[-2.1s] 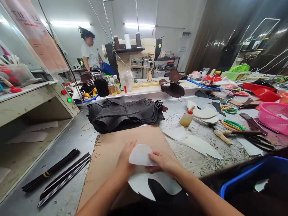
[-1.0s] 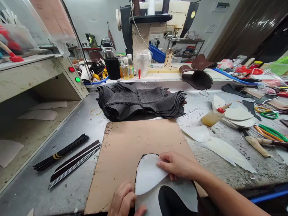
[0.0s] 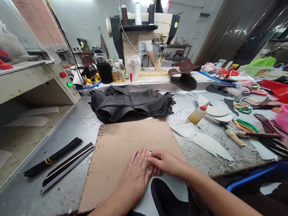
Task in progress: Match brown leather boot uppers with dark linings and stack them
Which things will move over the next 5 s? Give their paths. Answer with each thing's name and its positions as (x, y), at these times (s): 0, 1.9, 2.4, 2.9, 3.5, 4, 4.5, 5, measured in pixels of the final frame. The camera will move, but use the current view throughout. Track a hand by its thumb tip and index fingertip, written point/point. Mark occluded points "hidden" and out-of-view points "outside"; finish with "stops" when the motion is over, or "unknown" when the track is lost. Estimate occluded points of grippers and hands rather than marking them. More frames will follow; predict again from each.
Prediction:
brown leather boot upper: (169, 193) (154, 153) (154, 153) (154, 153) (154, 153) (154, 153) (157, 150) (168, 147)
pale curved heel stiffener: (4, 158) outside outside hidden (156, 212) (149, 201) (140, 191) (151, 169)
left hand: (150, 171)/(150, 153) (2, 179)/outside unknown

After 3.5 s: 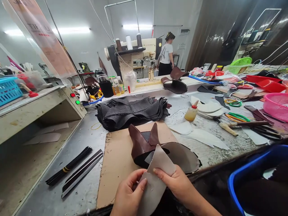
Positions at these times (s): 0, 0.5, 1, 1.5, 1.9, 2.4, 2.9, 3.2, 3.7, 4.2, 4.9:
brown leather boot upper: (158, 151) (158, 151) (159, 148) (168, 144) (164, 144) (157, 148) (157, 149) (154, 146) (150, 145) (152, 139) (119, 157)
pale curved heel stiffener: (155, 178) (150, 168) (145, 167) (153, 152) (151, 154) (149, 161) (148, 149) (145, 150) (142, 145) hidden hidden
left hand: (150, 178)/(150, 173) (146, 170)/(149, 172) (135, 144)/(136, 145) (140, 138)/(142, 141) (140, 144)/(142, 146) (133, 152)/(136, 142) (134, 149)/(139, 142) (138, 144)/(139, 136) (138, 136)/(138, 133) (145, 132)/(147, 132) (126, 171)/(132, 176)
right hand: (153, 168)/(152, 176) (149, 169)/(146, 174) (144, 160)/(138, 157) (146, 142)/(141, 140) (143, 145)/(140, 141) (144, 145)/(140, 137) (146, 148)/(142, 140) (145, 154)/(142, 144) (137, 153)/(133, 148) (141, 164)/(137, 153) (138, 143)/(131, 140)

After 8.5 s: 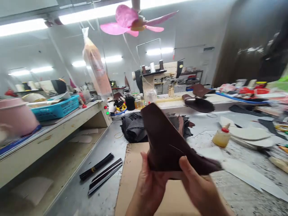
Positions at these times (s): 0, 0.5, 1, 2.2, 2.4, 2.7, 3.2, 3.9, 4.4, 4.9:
brown leather boot upper: (173, 147) (168, 155) (164, 163) (164, 163) (164, 163) (158, 166) (159, 168) (159, 169) (161, 169) (166, 180)
black reinforcement strip: hidden (108, 172) (129, 166) (140, 208) (154, 206) (139, 131) (141, 163) (143, 163) (144, 163) hidden
left hand: (149, 154)/(166, 159) (96, 179)/(95, 179) (121, 181)/(118, 188) (133, 194)/(128, 212) (149, 197)/(147, 215) (138, 163)/(137, 160) (138, 167)/(134, 159) (139, 166)/(141, 168) (141, 165)/(142, 165) (158, 195)/(156, 205)

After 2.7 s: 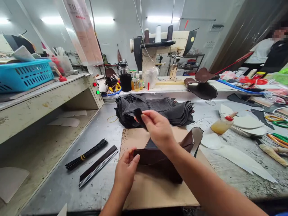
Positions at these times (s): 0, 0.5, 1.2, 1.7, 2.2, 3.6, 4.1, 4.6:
brown leather boot upper: (164, 161) (164, 162) (164, 163) (168, 164) (175, 177) hidden (182, 142) (182, 142)
black reinforcement strip: (140, 118) (141, 155) (144, 156) (144, 155) hidden hidden hidden hidden
dark fabric boot lining: (154, 106) (154, 106) (154, 106) (154, 106) (154, 106) (154, 106) (153, 104) (162, 85)
left hand: (138, 155)/(135, 150) (136, 158)/(130, 149) (138, 159)/(140, 159) (141, 157)/(141, 156) (162, 192)/(159, 201) unknown
right hand: (142, 120)/(138, 122) (144, 151)/(143, 156) (151, 152)/(147, 157) (151, 156)/(150, 158) (190, 172)/(187, 174) (194, 139)/(200, 151) (158, 109)/(159, 107) (155, 96)/(152, 99)

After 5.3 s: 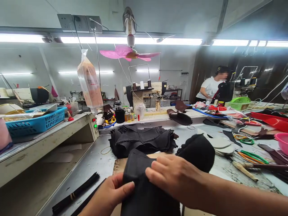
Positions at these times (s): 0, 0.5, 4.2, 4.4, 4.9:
brown leather boot upper: (164, 165) (164, 165) (164, 179) (163, 179) (162, 163)
dark fabric boot lining: (158, 183) (150, 198) hidden (150, 178) (147, 176)
right hand: (153, 179)/(151, 178) outside/(149, 193) (164, 146)/(165, 149) (163, 148)/(164, 143) (154, 196)/(157, 202)

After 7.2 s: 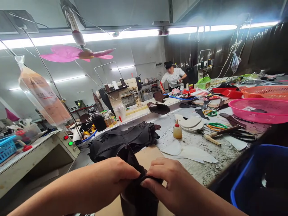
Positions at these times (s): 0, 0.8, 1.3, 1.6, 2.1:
brown leather boot upper: (137, 183) (129, 173) (122, 175) (125, 175) (137, 184)
dark fabric boot lining: (142, 175) (134, 185) (123, 181) (126, 189) (140, 174)
right hand: (144, 181)/(150, 190) (139, 191)/(130, 186) (129, 187)/(130, 180) (132, 212)/(141, 196) (148, 209)/(171, 189)

